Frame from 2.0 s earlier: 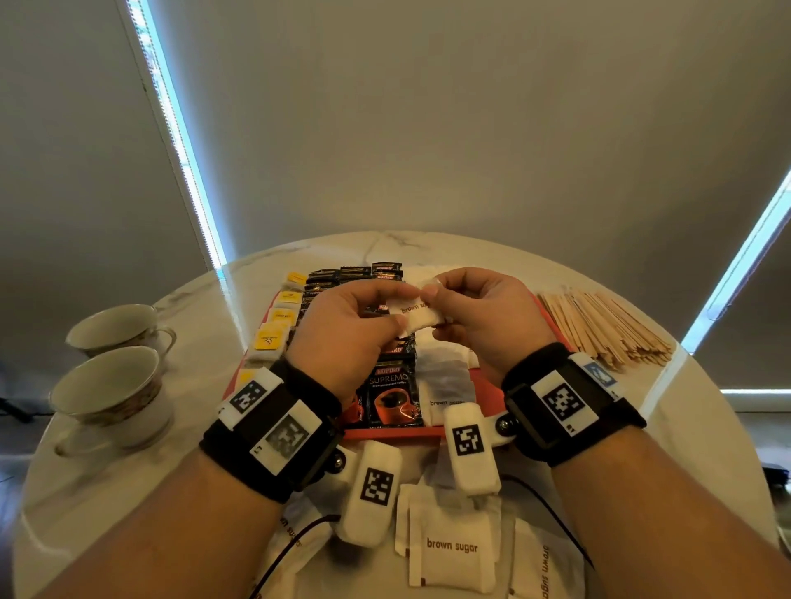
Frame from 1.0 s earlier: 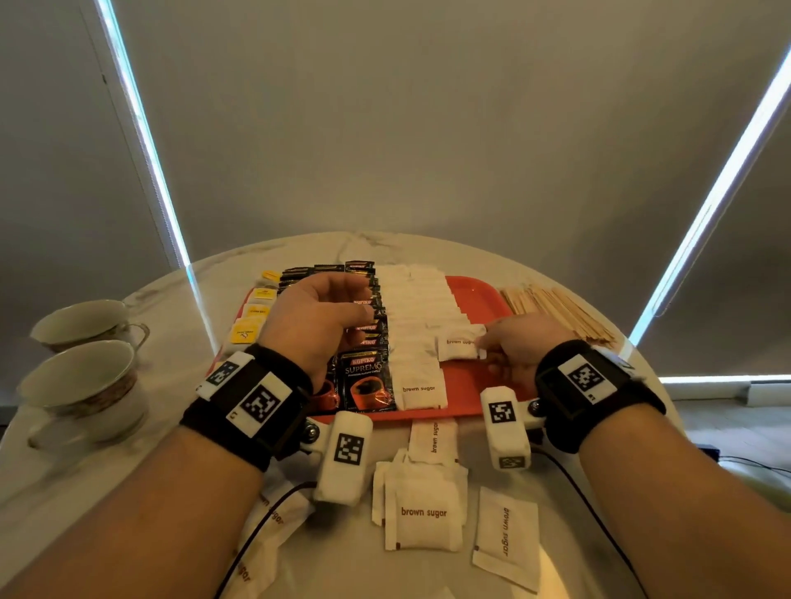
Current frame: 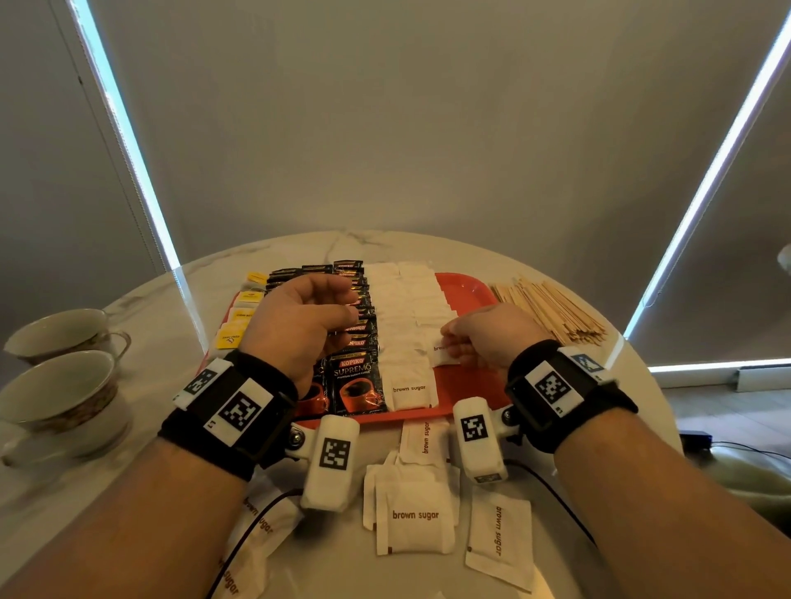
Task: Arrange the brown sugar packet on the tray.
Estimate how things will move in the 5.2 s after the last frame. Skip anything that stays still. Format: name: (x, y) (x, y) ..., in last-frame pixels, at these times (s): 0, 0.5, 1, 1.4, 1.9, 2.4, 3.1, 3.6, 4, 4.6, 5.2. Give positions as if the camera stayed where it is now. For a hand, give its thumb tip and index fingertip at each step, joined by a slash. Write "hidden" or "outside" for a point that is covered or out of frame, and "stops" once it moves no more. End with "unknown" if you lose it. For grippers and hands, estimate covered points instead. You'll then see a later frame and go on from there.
bunch of brown sugar packets: (253, 534) (253, 534) (253, 534) (253, 534) (261, 527) (311, 572) (376, 561) (364, 467) (426, 485) (375, 326) (360, 293)
stack of brown sugar packets: (414, 509) (414, 509) (414, 509) (414, 509) (389, 510) (381, 443) (471, 515) (435, 423) (459, 390) (406, 265) hidden
left hand: (353, 313)/(349, 283) (340, 303)/(341, 280) (337, 302)/(339, 283) (315, 266)/(319, 254) outside/(302, 475) outside/(341, 538) (404, 588)/(391, 524) (391, 495)/(386, 464) (448, 526)/(421, 482) (354, 288)/(397, 290) (364, 278)/(370, 267)
right hand: (449, 330)/(445, 335) (455, 280)/(450, 292) (458, 262)/(460, 280) (361, 364)/(368, 357) (405, 543)/(374, 460) (390, 493)/(373, 442) (494, 589)/(453, 504) (436, 484)/(431, 437) (421, 436)/(426, 390) (366, 284)/(372, 276) (367, 275)/(369, 271)

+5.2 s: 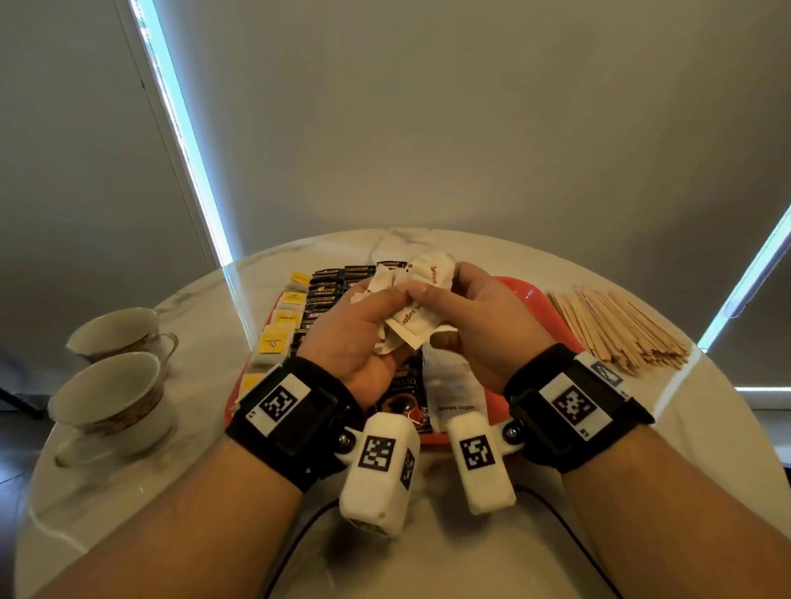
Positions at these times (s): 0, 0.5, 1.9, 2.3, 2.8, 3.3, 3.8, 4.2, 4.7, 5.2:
bunch of brown sugar packets: (405, 303) (399, 317) (369, 298) (369, 301) (370, 304) (377, 310) (378, 321) stops
brown sugar packet: hidden hidden (420, 307) (505, 360) (504, 373) hidden hidden hidden hidden hidden
brown sugar packet: hidden hidden hidden hidden hidden hidden (423, 327) (430, 326) (438, 313) (517, 382)
left hand: (411, 289)/(417, 275) (424, 323)/(409, 290) (401, 320)/(378, 284) (407, 319)/(362, 286) (405, 322)/(377, 283) (409, 325)/(390, 296) (412, 307)/(402, 293) (408, 316)/(394, 296) (405, 307)/(397, 298) (412, 314)/(400, 310)
right hand: (414, 285)/(416, 279) (428, 310)/(423, 306) (438, 311)/(441, 301) (526, 366)/(516, 351) (515, 372)/(513, 359) (495, 363)/(484, 368) (425, 306)/(427, 317) (422, 311)/(427, 318) (451, 319)/(451, 312) (533, 374)/(527, 371)

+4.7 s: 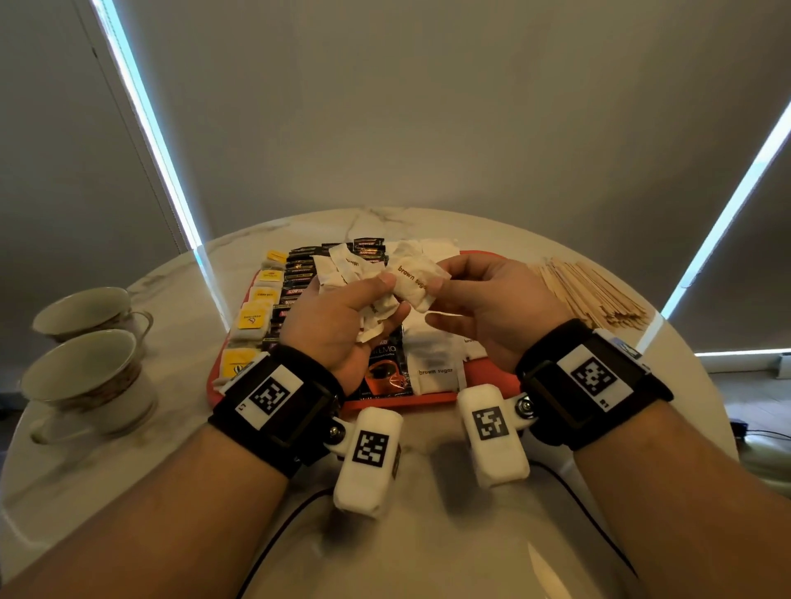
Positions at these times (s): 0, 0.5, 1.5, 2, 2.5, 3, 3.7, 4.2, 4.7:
bunch of brown sugar packets: (356, 290) (356, 291) (398, 321) (392, 312) (391, 315) (385, 300) (375, 289) (368, 294) (383, 310)
brown sugar packet: (417, 277) (493, 343) (485, 354) (485, 354) (485, 354) (485, 354) (485, 354) hidden hidden
brown sugar packet: hidden hidden hidden (426, 278) (438, 310) (431, 288) (469, 313) (490, 358) (484, 362)
left hand: (384, 276)/(376, 269) (391, 283)/(379, 281) (423, 312)/(429, 305) (413, 290)/(415, 298) (428, 299)/(424, 303) (411, 290)/(407, 293) (405, 276)/(399, 285) (391, 271)/(391, 274) (403, 289)/(409, 292)
right hand: (429, 285)/(428, 279) (507, 337)/(501, 335) (449, 287)/(448, 294) (435, 264)/(439, 272) (437, 274)/(426, 281) (431, 271)/(430, 280) (488, 312)/(487, 309) (512, 354)/(510, 351) (484, 336)/(482, 337)

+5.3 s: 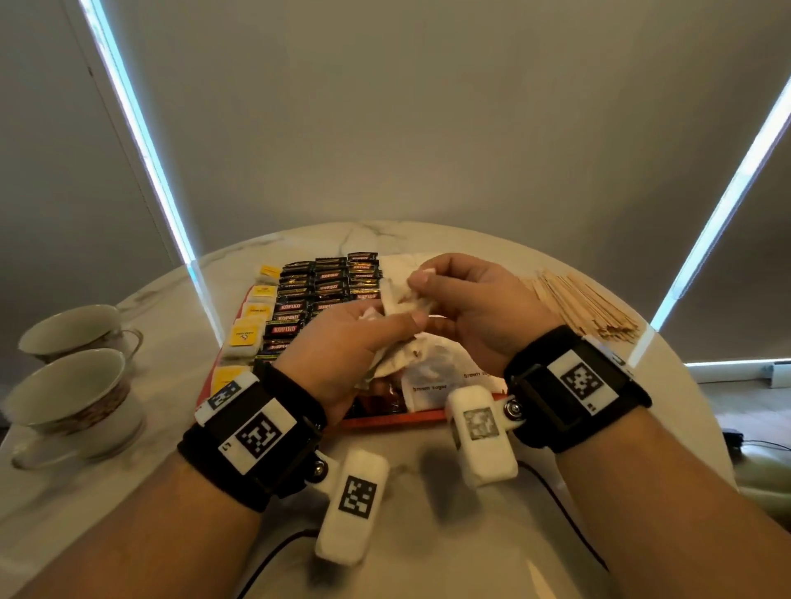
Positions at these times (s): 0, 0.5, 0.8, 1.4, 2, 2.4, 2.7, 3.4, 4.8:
bunch of brown sugar packets: (393, 346) (376, 329) (382, 331) (377, 334) (372, 326) (371, 324) (370, 324) (363, 325) (348, 314)
brown sugar packet: (400, 294) (416, 305) (423, 281) (422, 314) (488, 364) (482, 379) stops
left hand: (421, 317)/(418, 326) (403, 302)/(397, 308) (402, 296)/(399, 310) (402, 310)/(390, 317) (393, 292)/(385, 305) (391, 292)/(383, 303) (390, 291)/(382, 301) (380, 289)/(374, 297) (351, 315)/(348, 278)
right hand: (412, 282)/(414, 282) (423, 276)/(424, 285) (412, 295)/(408, 289) (431, 292)/(438, 297) (499, 351)/(492, 345) (492, 365)/(485, 359) (487, 349)/(478, 349) (499, 295)/(491, 304) (400, 260)/(393, 262)

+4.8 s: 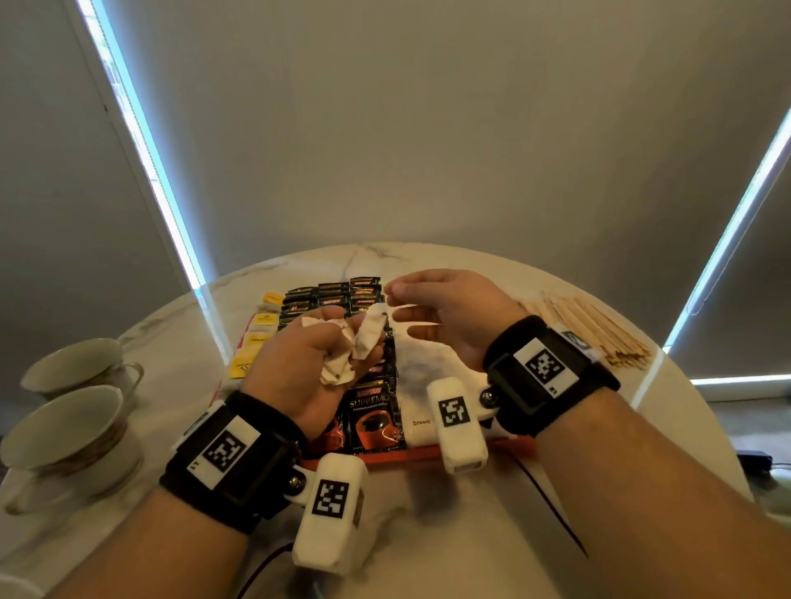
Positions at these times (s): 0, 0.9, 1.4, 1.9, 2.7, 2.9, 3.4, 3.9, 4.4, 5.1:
bunch of brown sugar packets: (346, 346) (324, 326) (318, 325) (331, 333) (324, 347) (327, 351) (348, 364) (349, 372) (337, 335) (342, 342)
brown sugar packet: hidden (370, 303) (369, 320) (393, 349) (421, 379) stops
brown sugar packet: hidden hidden hidden hidden hidden hidden hidden (385, 334) (388, 332) (402, 340)
left hand: (349, 347)/(346, 310) (371, 316)/(365, 309) (361, 313)/(361, 316) (370, 318)/(369, 322) (350, 310)/(348, 317) (349, 312)/(350, 316) (347, 351)/(369, 348) (366, 344)/(376, 330) (378, 333)/(369, 329) (392, 322)/(386, 332)
right hand: (397, 291)/(391, 292) (373, 318)/(367, 300) (387, 298)/(383, 311) (401, 325)/(397, 324) (432, 360)/(430, 359) (434, 350)/(434, 350) (385, 321)/(386, 332) (387, 332)/(398, 321) (400, 319)/(396, 315) (403, 307)/(396, 304)

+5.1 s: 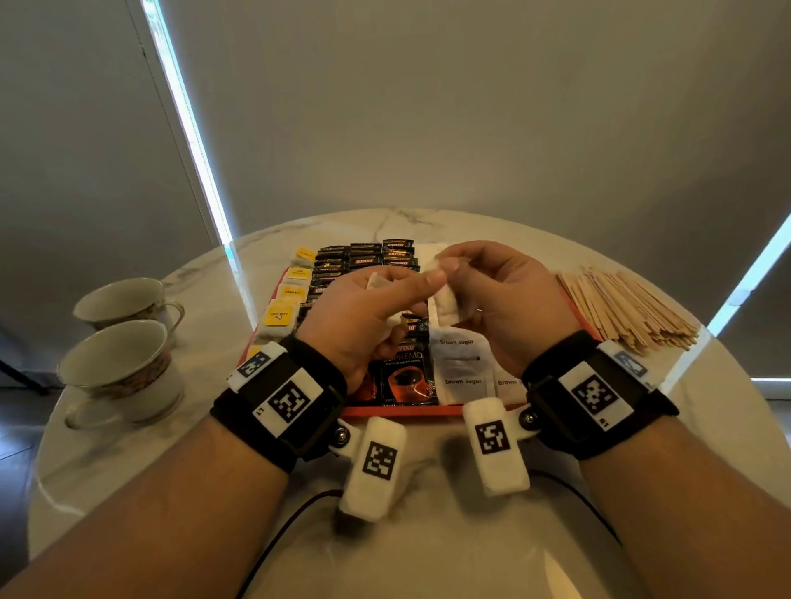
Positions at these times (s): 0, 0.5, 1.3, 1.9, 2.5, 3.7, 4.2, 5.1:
bunch of brown sugar packets: (383, 294) (360, 281) (378, 312) (378, 313) (373, 312) (349, 272) (345, 271) hidden
brown sugar packet: (444, 296) (434, 275) (513, 335) (508, 342) stops
brown sugar packet: hidden hidden hidden hidden hidden (414, 270) (448, 287) (452, 313)
left hand: (438, 274)/(427, 288) (405, 272)/(399, 277) (396, 258)/(402, 277) (394, 257)/(401, 279) (372, 248)/(388, 278) (395, 251)/(393, 263) (385, 258)/(390, 275) (382, 261)/(382, 269)
right hand: (448, 262)/(441, 259) (446, 281)/(456, 287) (528, 332)/(529, 325) (530, 319)/(531, 314) (380, 302)/(389, 297) (431, 264)/(430, 274) (459, 278)/(461, 280) (463, 281)/(478, 291)

